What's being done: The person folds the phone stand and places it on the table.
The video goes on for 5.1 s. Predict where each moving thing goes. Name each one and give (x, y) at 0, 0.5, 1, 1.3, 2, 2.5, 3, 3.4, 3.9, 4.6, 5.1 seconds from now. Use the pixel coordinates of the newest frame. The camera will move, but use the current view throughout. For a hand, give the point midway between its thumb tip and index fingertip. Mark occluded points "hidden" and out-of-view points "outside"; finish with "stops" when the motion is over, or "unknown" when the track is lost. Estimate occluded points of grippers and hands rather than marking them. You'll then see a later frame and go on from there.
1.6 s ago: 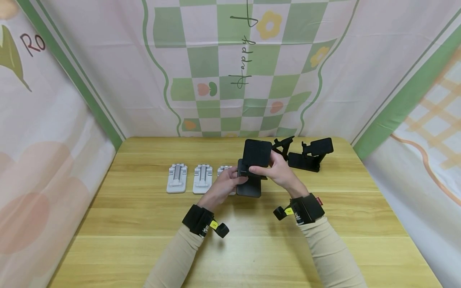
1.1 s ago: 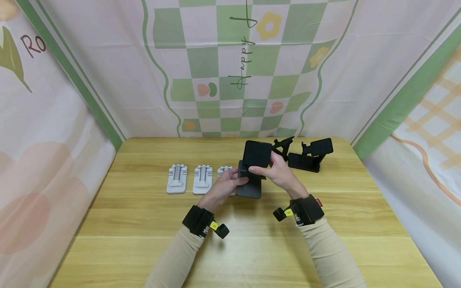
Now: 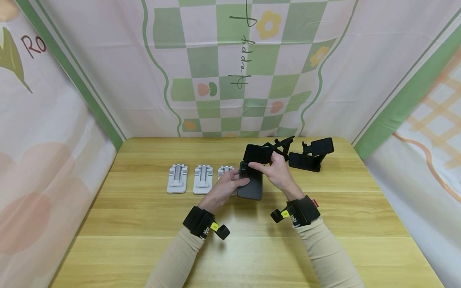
black folding phone stand: (253, 170) (253, 172) (253, 172) (252, 172) (249, 174) (246, 178) (243, 175) stops
left hand: (258, 176) (258, 176) (259, 177) (258, 176) (255, 176) (254, 175) (251, 173) (248, 171) (248, 170) stops
right hand: (260, 159) (260, 158) (266, 151) (267, 147) (261, 154) (258, 163) (253, 174) (251, 180) (248, 184) (262, 163) (263, 164)

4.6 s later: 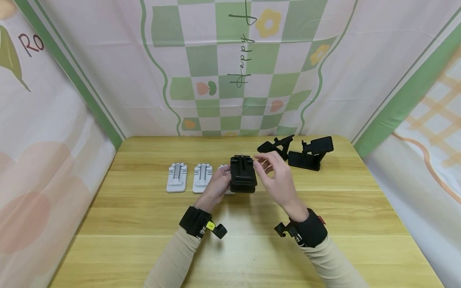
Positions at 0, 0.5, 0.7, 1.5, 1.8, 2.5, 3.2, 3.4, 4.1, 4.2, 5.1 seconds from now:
left hand: (245, 169) (244, 169) (244, 168) (243, 166) (245, 163) (246, 167) (242, 167) (237, 167) (234, 166) (234, 167) (237, 170)
right hand: (262, 162) (262, 164) (259, 166) (259, 165) (258, 165) (257, 166) (257, 167) (261, 167) (260, 173) (259, 174) (263, 176)

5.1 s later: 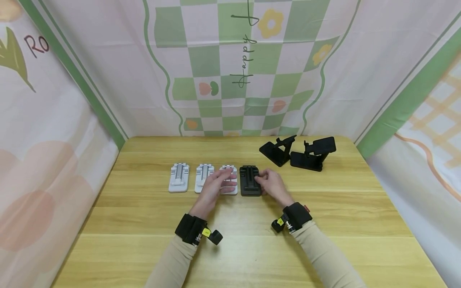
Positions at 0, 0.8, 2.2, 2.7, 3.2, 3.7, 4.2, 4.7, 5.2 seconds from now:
black folding phone stand: (277, 151) (277, 151) (276, 150) (278, 139) (263, 141) (250, 159) (251, 168) stops
left hand: (239, 171) (240, 174) (239, 175) (239, 174) (239, 169) (237, 166) (249, 176) (252, 178) (253, 178)
right hand: (265, 176) (279, 162) (293, 140) (296, 131) (281, 136) (267, 149) (269, 158) (262, 153) (258, 162)

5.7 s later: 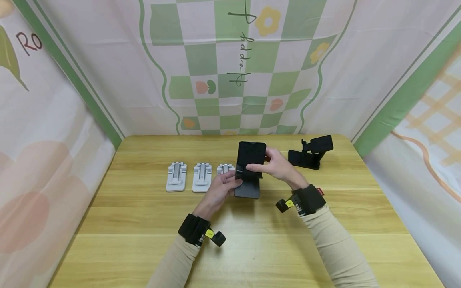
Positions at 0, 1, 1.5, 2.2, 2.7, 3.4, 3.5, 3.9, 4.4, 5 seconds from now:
black folding phone stand: (249, 170) (248, 171) (248, 171) (248, 172) (248, 171) (247, 173) (247, 174) (245, 176) (241, 179) (240, 175)
right hand: (256, 164) (255, 163) (254, 162) (253, 159) (259, 148) (252, 151) (252, 152) (251, 158) (248, 168) (246, 179)

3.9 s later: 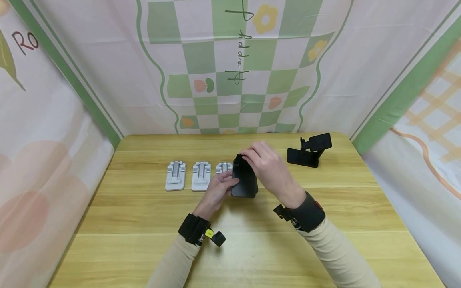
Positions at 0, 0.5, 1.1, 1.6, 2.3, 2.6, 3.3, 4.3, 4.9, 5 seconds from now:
left hand: (246, 176) (244, 175) (241, 175) (240, 174) (239, 172) stops
right hand: (249, 156) (247, 166) (245, 177) (242, 179) (261, 155) (258, 161) (252, 167) stops

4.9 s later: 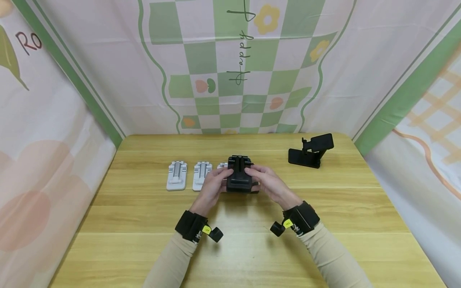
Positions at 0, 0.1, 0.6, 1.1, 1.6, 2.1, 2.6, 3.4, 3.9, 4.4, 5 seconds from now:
black folding phone stand: (239, 174) (239, 174) (239, 174) (240, 172) (265, 170) (271, 175) stops
right hand: (253, 170) (253, 171) (254, 171) (255, 167) (279, 164) (284, 170) (283, 172) (285, 175) (285, 175) (302, 155) (333, 140)

